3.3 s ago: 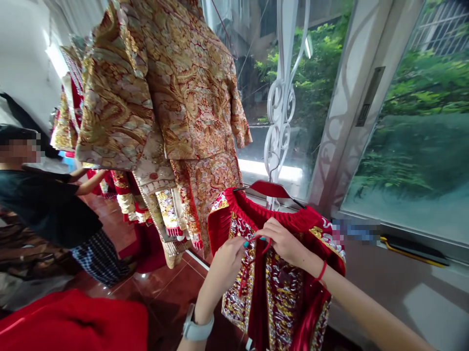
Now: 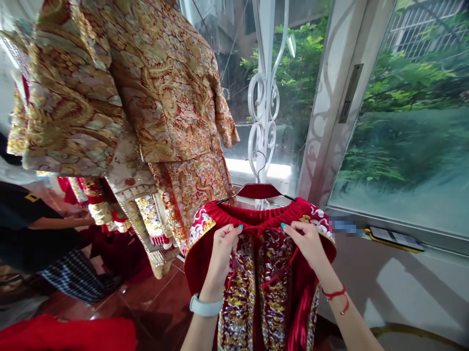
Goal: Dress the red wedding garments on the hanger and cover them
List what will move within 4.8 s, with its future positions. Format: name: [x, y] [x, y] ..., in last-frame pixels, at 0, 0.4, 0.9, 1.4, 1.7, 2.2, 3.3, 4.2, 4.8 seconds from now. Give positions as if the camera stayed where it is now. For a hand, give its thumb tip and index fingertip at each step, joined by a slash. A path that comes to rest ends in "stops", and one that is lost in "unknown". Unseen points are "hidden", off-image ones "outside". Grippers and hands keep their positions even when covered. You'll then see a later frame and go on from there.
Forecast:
red embroidered drawstring skirt: [260, 275] [255, 270] [252, 265] [256, 267] [256, 275] [255, 275] [254, 271] [250, 271] [252, 258]
left hand: [244, 226]/[228, 241] [236, 233]/[238, 232] [250, 225]/[251, 211] [250, 227]/[256, 222] [249, 226]/[254, 227] [237, 228]/[240, 228] [239, 230]/[235, 240] [233, 233]/[230, 241] [202, 233]/[186, 209]
right hand: [283, 225]/[298, 239] [282, 240]/[277, 240] [254, 215]/[252, 219] [254, 224]/[255, 230] [264, 222]/[260, 227] [268, 223]/[266, 227] [275, 223]/[275, 230] [283, 225]/[288, 231] [313, 228]/[314, 205]

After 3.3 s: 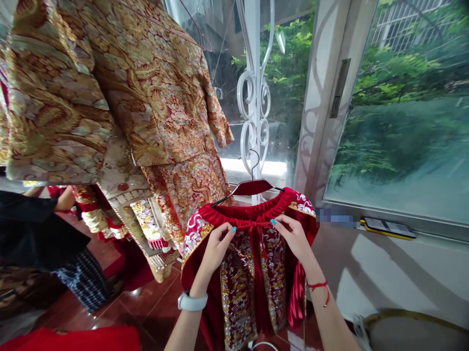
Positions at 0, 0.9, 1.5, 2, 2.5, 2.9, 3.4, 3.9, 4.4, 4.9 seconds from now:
red embroidered drawstring skirt: [253, 268] [248, 269] [251, 256] [250, 259] [248, 261] [252, 261] [241, 252] [262, 263] [265, 262] [279, 270]
left hand: [236, 229]/[232, 239] [230, 232]/[228, 241] [200, 234]/[182, 211] [188, 236]/[186, 220] unknown
right hand: [271, 220]/[272, 227] [279, 221]/[284, 227] [309, 223]/[309, 200] [311, 207]/[299, 192] [314, 218]/[301, 201] [310, 209]/[301, 198] [312, 245]/[313, 243] [350, 249]/[339, 238] [333, 286]/[334, 277] [335, 270]/[330, 273]

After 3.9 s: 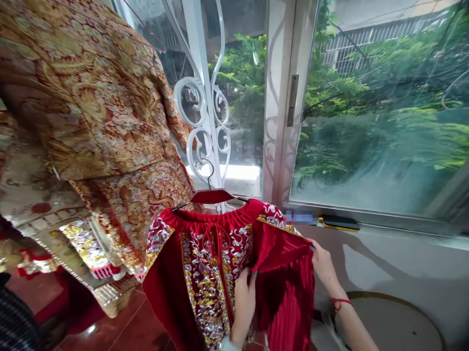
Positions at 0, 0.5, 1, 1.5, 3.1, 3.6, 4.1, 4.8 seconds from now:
red embroidered drawstring skirt: [229, 278] [231, 278] [239, 288] [230, 276] [219, 282] [220, 290] [221, 288] [214, 285]
left hand: [256, 274]/[258, 268] [298, 331]/[301, 312] [266, 226]/[268, 218] [267, 207]/[261, 210] unknown
right hand: [309, 250]/[301, 241] [292, 293]/[294, 282] [292, 277]/[290, 280] [299, 281]/[310, 292] [244, 191]/[240, 195] [244, 197]/[242, 197] [246, 197]/[244, 197] [252, 207]/[250, 196]

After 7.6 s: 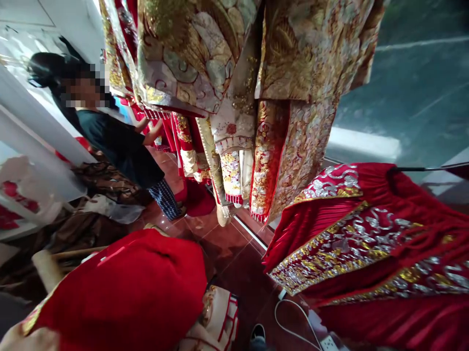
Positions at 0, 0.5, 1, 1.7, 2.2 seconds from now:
red embroidered drawstring skirt: [381, 253] [425, 272] outside outside outside
red embroidered wedding jacket: hidden hidden [303, 304] [273, 274] [313, 281]
dark red clothes hanger: [453, 171] outside outside outside outside

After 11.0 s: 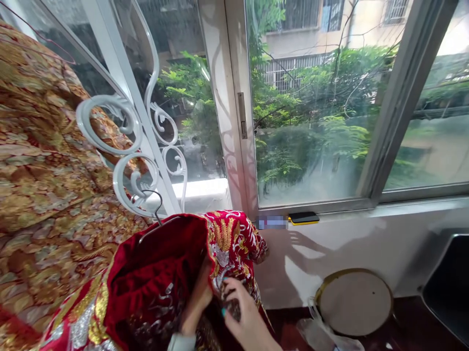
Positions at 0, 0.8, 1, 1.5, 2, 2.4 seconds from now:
red embroidered wedding jacket: [198, 273] [175, 300] [180, 294] [184, 305] [169, 332] [158, 350]
left hand: [211, 271]/[216, 263] [195, 260]/[198, 251] [187, 255]/[187, 246] [127, 337]/[78, 346] [106, 313]/[100, 280] outside
right hand: [235, 308]/[228, 278] [250, 243]/[238, 232] [252, 227]/[242, 215] [243, 233]/[239, 213] [246, 231]/[243, 227] [249, 255]/[249, 246]

